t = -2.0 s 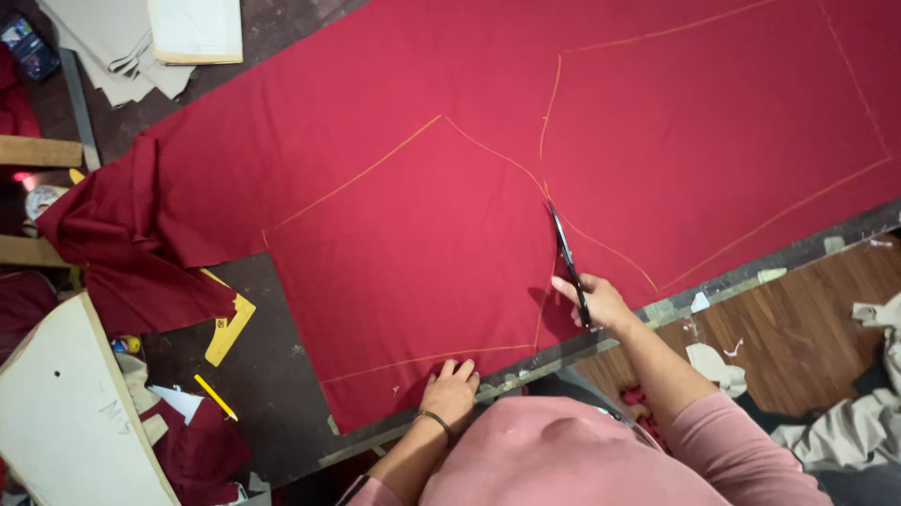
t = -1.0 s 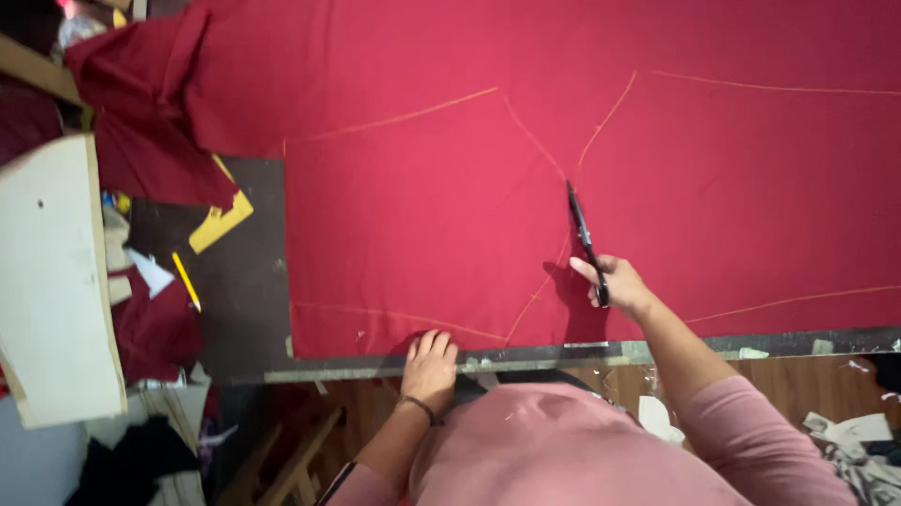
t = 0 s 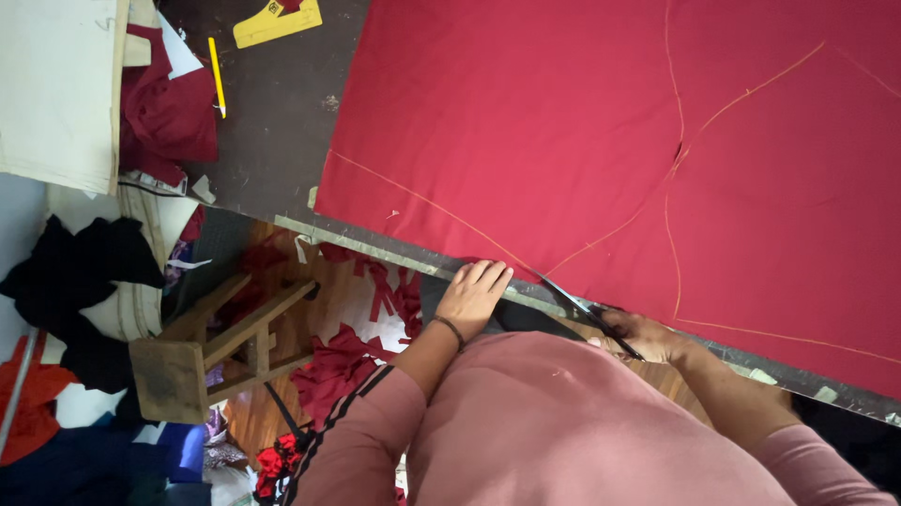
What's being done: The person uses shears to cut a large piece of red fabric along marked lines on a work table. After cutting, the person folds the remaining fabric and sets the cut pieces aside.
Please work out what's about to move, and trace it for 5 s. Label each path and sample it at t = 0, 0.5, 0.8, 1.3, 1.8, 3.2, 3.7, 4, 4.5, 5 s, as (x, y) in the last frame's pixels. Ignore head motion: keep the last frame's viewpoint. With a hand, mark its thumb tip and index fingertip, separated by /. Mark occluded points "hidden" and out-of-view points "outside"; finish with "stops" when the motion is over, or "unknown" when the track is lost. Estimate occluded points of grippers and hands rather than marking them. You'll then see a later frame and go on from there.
black tailor's shears: (587, 313) (581, 306) (578, 301) (546, 284) (530, 266) (468, 228) (432, 210) (411, 199) (388, 186) (386, 194)
red fabric offcut strip: (394, 216) (394, 216) (394, 216) (394, 216) (394, 216) (394, 216) (394, 216) (394, 216) (394, 216) (334, 210)
left hand: (498, 298)/(513, 280) (497, 298)/(513, 281) (498, 299)/(510, 282) (500, 299)/(506, 289) (471, 281)/(476, 263) (457, 289)/(451, 247) (446, 266)/(445, 246) (442, 261)/(444, 246) (440, 255)/(442, 246) (377, 256)/(374, 226)
right hand: (590, 351)/(600, 345) (587, 351)/(589, 339) (579, 341)/(589, 334) (553, 323)/(570, 321) (538, 306)/(560, 304) (478, 264)/(505, 265) (440, 246)/(469, 247) (420, 235)/(451, 235) (401, 223)/(429, 221) (389, 233)/(417, 232)

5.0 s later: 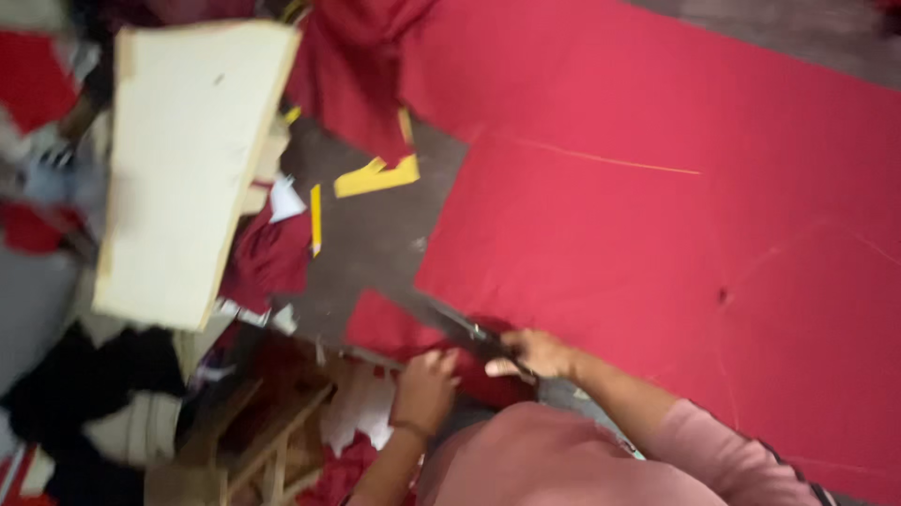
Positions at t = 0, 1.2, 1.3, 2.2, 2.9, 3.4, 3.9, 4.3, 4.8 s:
black tailor's shears: (481, 336) (741, 370) (744, 350) (748, 321) (748, 288) (736, 273) (730, 253) (723, 241) (750, 215)
left hand: (460, 390)/(457, 359) (633, 273)/(619, 225) (636, 282)/(623, 232) (631, 284)/(619, 235) (632, 284)/(619, 235) (632, 284)/(621, 234) (631, 284)/(620, 234) (629, 286)/(619, 236) (634, 281)/(620, 233)
right hand: (490, 377)/(509, 371) (736, 402)/(741, 420) (738, 382)/(742, 402) (741, 356)/(755, 374) (738, 319)/(750, 337) (729, 305)/(741, 325) (717, 282)/(726, 305) (707, 265)/(713, 288) (765, 248)/(780, 263)

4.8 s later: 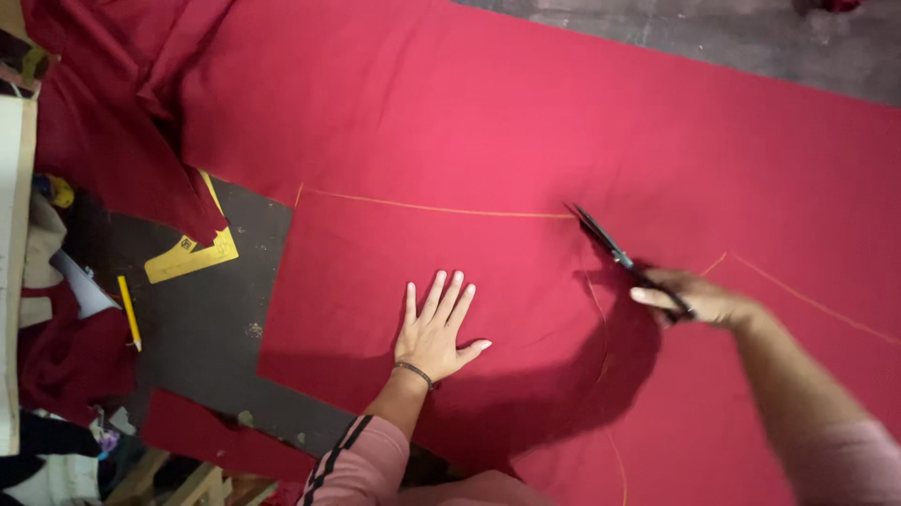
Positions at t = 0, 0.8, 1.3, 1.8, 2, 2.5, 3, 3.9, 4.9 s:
black tailor's shears: (624, 260) (614, 219) (598, 219) (570, 220) (560, 219) (524, 218) (491, 217) (446, 216) (369, 204)
right hand: (634, 305)/(655, 319) (644, 259)/(673, 239) (629, 260)/(658, 239) (597, 263)/(626, 244) (587, 261)/(615, 246) (554, 263)/(583, 246) (512, 262)/(545, 250) (468, 259)/(499, 247) (385, 244)/(426, 234)

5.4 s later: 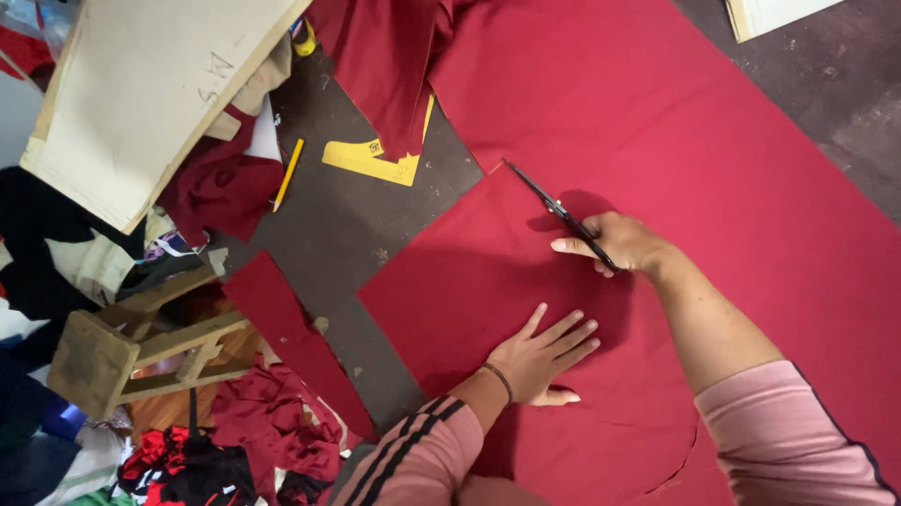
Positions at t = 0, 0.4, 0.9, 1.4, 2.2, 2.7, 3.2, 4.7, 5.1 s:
black tailor's shears: (560, 211) (562, 256) (412, 244) (449, 218) (448, 303) outside outside outside outside
left hand: (576, 402)/(598, 348) (573, 407)/(593, 349) (449, 178)/(477, 160) (449, 180)/(478, 161) (434, 211)/(450, 201) (419, 339)/(423, 338) outside outside outside
right hand: (551, 255)/(588, 265) (546, 299)/(572, 328) (387, 260)/(367, 291) (422, 215)/(407, 244) (397, 308)/(396, 331) outside outside outside outside

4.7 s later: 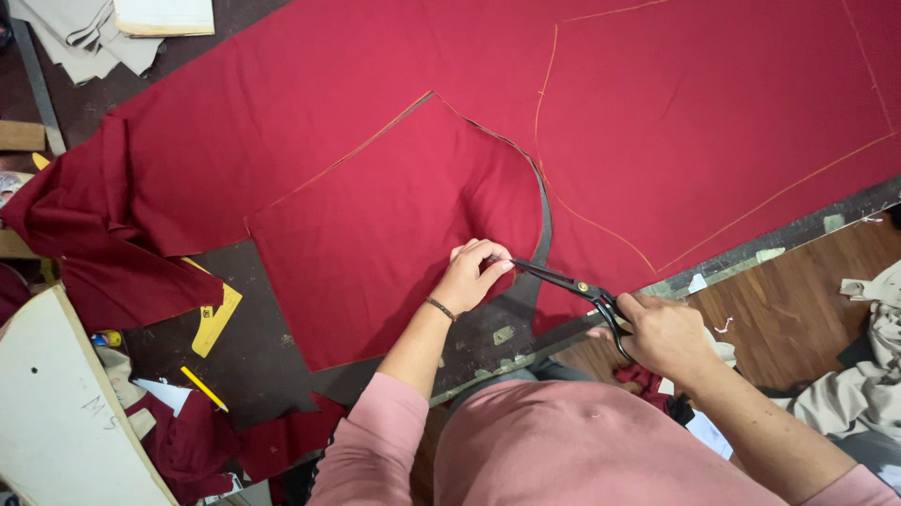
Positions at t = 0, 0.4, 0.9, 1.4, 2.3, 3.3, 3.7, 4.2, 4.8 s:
black tailor's shears: (583, 288) (585, 285) (603, 279) (649, 284) (643, 286) (464, 252) (428, 225) (486, 173) (604, 251)
red fabric sleeve piece: (401, 232) (401, 233) (399, 231) (404, 234) (398, 194) (437, 253) (410, 257) (359, 99) outside
left hand: (512, 272)/(510, 267) (515, 272)/(512, 268) (518, 274)/(515, 269) (467, 333)/(458, 313) (373, 191)/(354, 160) (416, 278)/(419, 262) (370, 264)/(368, 268) (252, 81)/(265, 59) (402, 69)/(398, 57)
right hand: (630, 348)/(632, 326) (638, 343)/(636, 321) (609, 335)/(639, 328) (638, 334)/(676, 345) (633, 334)/(668, 338) (449, 317)/(463, 264) (421, 284)/(437, 277) (458, 232)/(464, 227) (575, 294)/(594, 310)

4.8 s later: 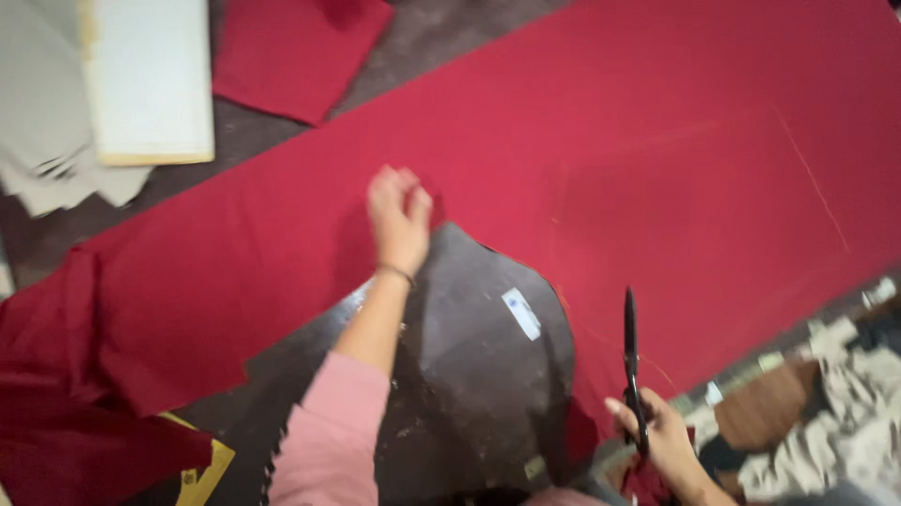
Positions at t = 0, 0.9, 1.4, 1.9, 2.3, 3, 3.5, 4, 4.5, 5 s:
black tailor's shears: (632, 365) (881, 328) (892, 297) (877, 285) (869, 277) (871, 246) (855, 232) (848, 217) (838, 188) (825, 175)
left hand: (421, 202)/(415, 189) (677, 390)/(671, 364) (713, 381)/(695, 355) (811, 316)/(824, 282) (809, 316)/(817, 281) (818, 303)/(828, 282) (810, 302)/(819, 283) (819, 287)/(818, 264) (797, 298)/(792, 271) (816, 287)/(808, 266)
right hand: (611, 413)/(633, 429) (888, 361)/(879, 379) (900, 326)/(898, 344) (890, 325)/(900, 340) (883, 311)/(889, 326) (882, 279)/(885, 297) (867, 270)/(877, 285) (859, 249)/(867, 267) (846, 215)/(850, 235) (830, 207)/(838, 222)

